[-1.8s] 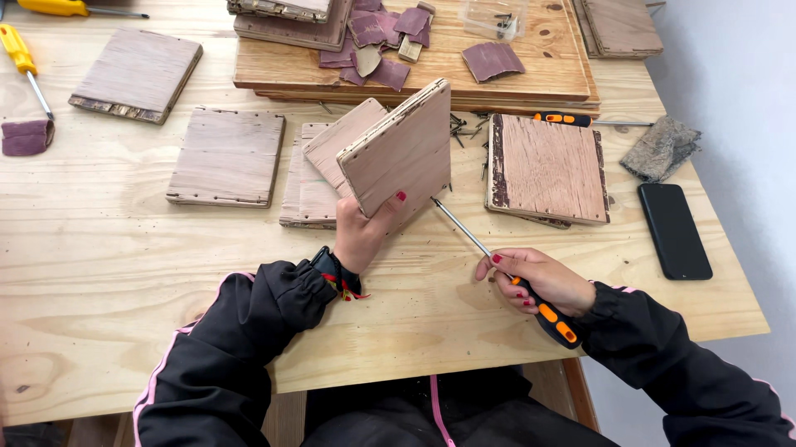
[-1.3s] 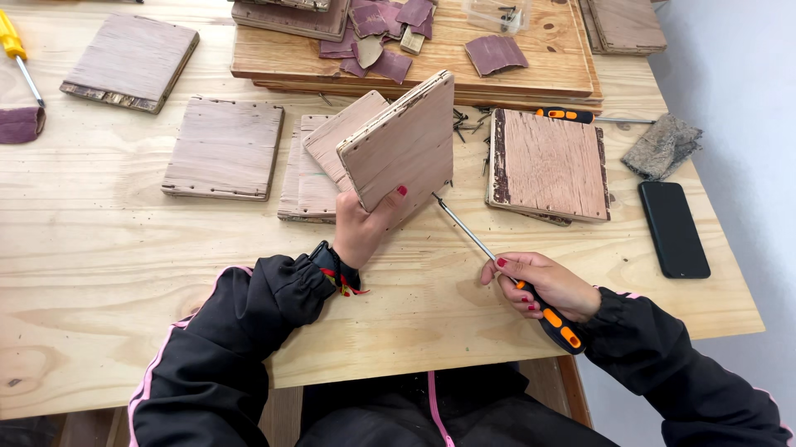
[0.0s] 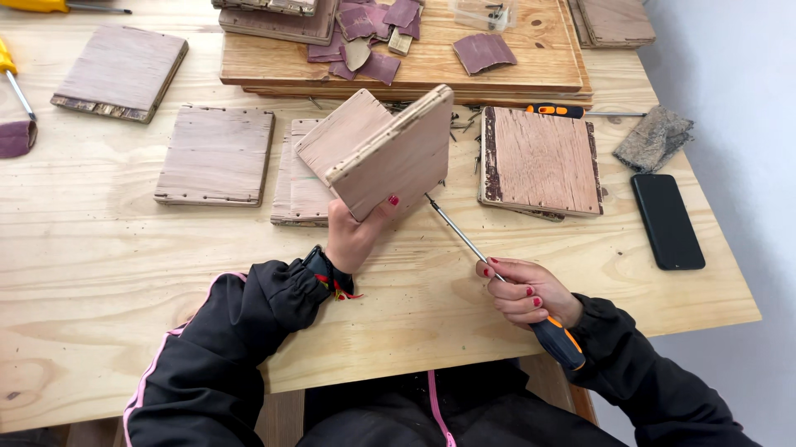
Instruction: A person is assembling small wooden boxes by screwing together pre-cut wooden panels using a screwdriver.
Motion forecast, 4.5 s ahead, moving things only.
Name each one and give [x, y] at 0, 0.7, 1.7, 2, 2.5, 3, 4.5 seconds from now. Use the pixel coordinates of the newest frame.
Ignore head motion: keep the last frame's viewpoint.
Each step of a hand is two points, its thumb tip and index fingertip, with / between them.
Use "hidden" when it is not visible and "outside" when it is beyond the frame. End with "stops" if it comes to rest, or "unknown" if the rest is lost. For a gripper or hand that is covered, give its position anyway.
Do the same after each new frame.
black and orange screwdriver: [517, 293] [500, 258] [488, 234] [521, 234] [459, 215] [450, 198] [426, 179]
smooth plywood panel: [394, 156] [380, 148] [388, 151] [371, 143] [381, 149] [362, 138] [359, 132]
left hand: [394, 194]/[393, 200] [387, 190]/[389, 196] [388, 188]/[386, 201] [381, 174]/[384, 180] [388, 191]/[385, 177] [374, 177]/[369, 158] [368, 170]/[371, 158]
right hand: [492, 263]/[492, 273] [488, 254]/[475, 255] [498, 245]/[484, 223] [504, 227]/[495, 221] [439, 177]/[423, 200] [420, 174]/[417, 189] [415, 180]/[423, 181]

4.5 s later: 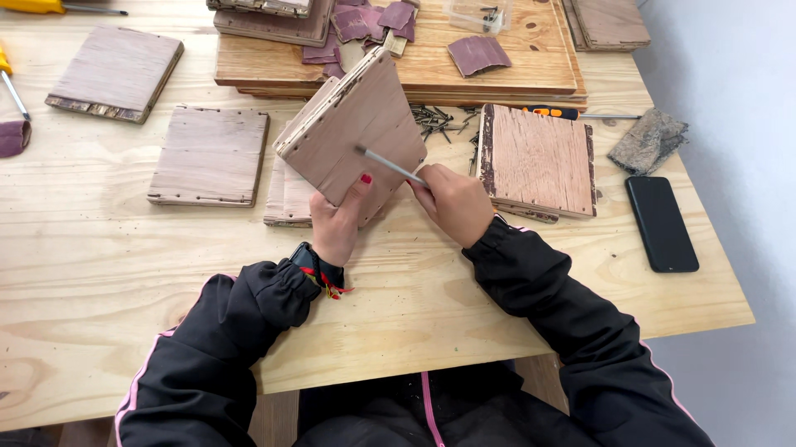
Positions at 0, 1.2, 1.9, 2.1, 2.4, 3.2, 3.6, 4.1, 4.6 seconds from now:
black and orange screwdriver: [423, 183] [521, 200] [513, 262] [510, 261] [510, 260] [510, 260] [515, 252] stops
smooth plywood panel: [356, 135] [357, 134] [369, 140] [370, 142] [380, 148] [388, 148] [393, 151] [403, 161] [376, 143]
left hand: [364, 173]/[367, 162] [367, 167]/[369, 160] [377, 177]/[379, 173] [379, 178]/[381, 178] [383, 186]/[384, 190] [384, 188]/[385, 190] [386, 195]/[384, 199] [391, 197]/[387, 197] [379, 182]/[382, 186]
right hand: [412, 183]/[420, 184] [505, 218]/[488, 181] [525, 281]/[508, 249] [522, 279]/[504, 247] [524, 278]/[504, 247] [525, 277]/[504, 247] [543, 261]/[509, 242] [538, 272]/[516, 265] [515, 279]/[529, 229]

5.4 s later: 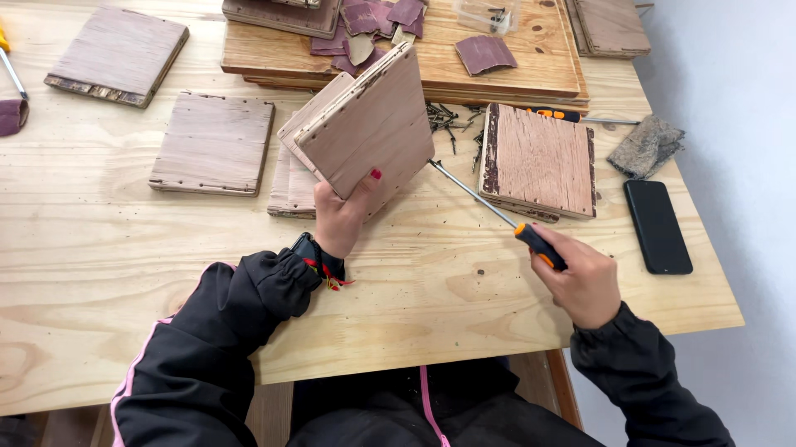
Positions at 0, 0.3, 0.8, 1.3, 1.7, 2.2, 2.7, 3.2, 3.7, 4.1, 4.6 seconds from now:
black and orange screwdriver: [522, 231] [531, 227] [516, 225] [524, 217] [531, 215] [576, 214] [542, 178] [516, 177] [510, 171] [509, 173] [488, 111]
smooth plywood panel: [368, 128] [375, 134] [359, 126] [359, 123] [361, 125] [354, 114] [386, 148] [393, 153] [478, 277] [469, 253] [358, 120]
left hand: [377, 164]/[381, 174] [379, 172]/[381, 177] [367, 167]/[370, 156] [365, 166]/[367, 152] [368, 172]/[364, 152] [351, 146]/[348, 137] [377, 170]/[373, 152] [393, 192]/[390, 174] [425, 265]/[450, 244] [416, 252]/[438, 222] [357, 138]/[358, 137]
right hand: [538, 248]/[534, 228] [567, 244]/[576, 216] [579, 291]/[591, 260] [570, 269]/[573, 286] [603, 248]/[598, 224] [558, 232]/[571, 228] [497, 196]/[495, 204] [470, 200]/[485, 206] [464, 199]/[472, 197] [470, 210]/[481, 206] [460, 127]/[467, 139]

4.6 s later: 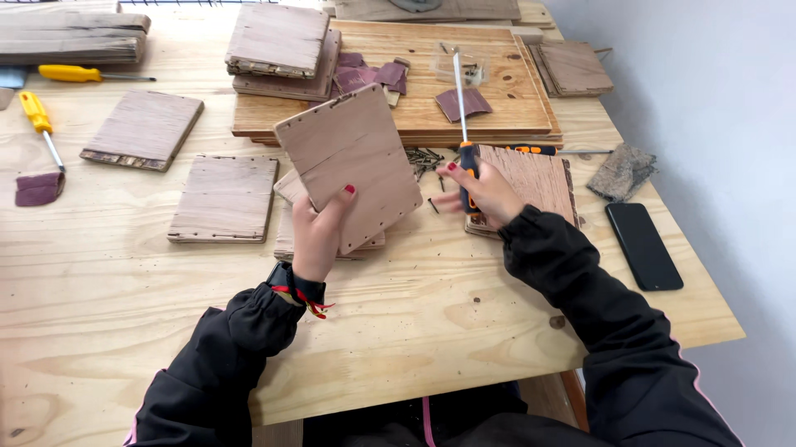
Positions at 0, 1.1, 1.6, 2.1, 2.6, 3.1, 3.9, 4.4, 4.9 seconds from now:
black and orange screwdriver: [466, 149] hidden hidden [490, 253] stops
smooth plywood panel: [350, 165] [336, 183] [381, 183] [528, 181] stops
cracked plywood panel: [290, 187] [290, 187] [391, 235] hidden hidden hidden hidden hidden hidden
green-marked plywood panel stack: [289, 232] [289, 232] [289, 232] [289, 232] [346, 210] [374, 198] [378, 205] stops
grayish plywood panel: [224, 199] [224, 199] [224, 199] [224, 199] [224, 199] [224, 199] [232, 193] [244, 197] [272, 194]
left hand: [351, 181]/[352, 180] [327, 205]/[306, 183] [348, 205]/[328, 182] [371, 206]/[364, 181] [319, 208]/[291, 193] [357, 224]/[331, 195] [300, 192]/[236, 162] [294, 193]/[227, 154] [319, 191]/[263, 157]
right hand: [444, 164]/[452, 175] [364, 173]/[371, 162] [393, 189]/[402, 164] [542, 188]/[564, 156] [458, 212]/[446, 184] [407, 217]/[409, 190] [468, 265]/[456, 227] [458, 286]/[444, 248] [393, 246]/[379, 216]

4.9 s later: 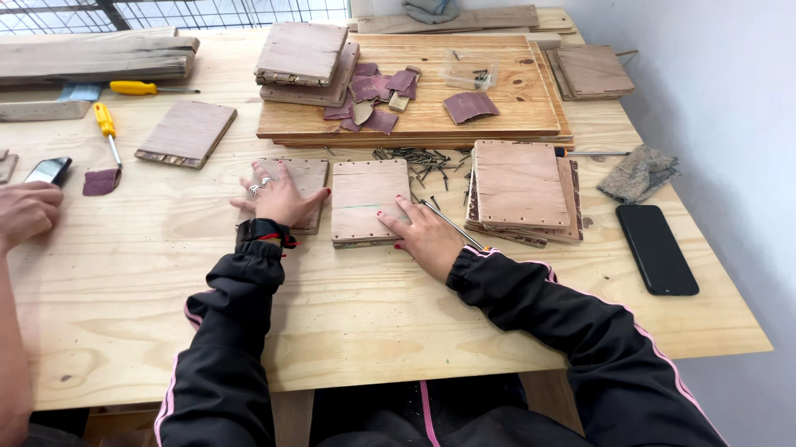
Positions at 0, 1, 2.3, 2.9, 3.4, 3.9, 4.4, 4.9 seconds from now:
dark-edged plywood panel stack: [567, 201] [546, 188] [561, 192] [561, 192] [564, 196] [558, 193] [557, 195] [513, 227]
left hand: [329, 193]/[281, 162] [503, 179]/[460, 169] [460, 158]/[446, 161] [409, 249]/[398, 197] [491, 250]/[466, 172] [487, 242]/[457, 177] [486, 242]/[457, 181] [268, 101]/[320, 67]
right hand: [396, 246]/[383, 216] [569, 172]/[548, 175] [623, 180]/[598, 170] [506, 244]/[507, 196] [534, 258]/[568, 170] [536, 241]/[569, 164] [533, 240]/[558, 165] [719, 122]/[605, 47]

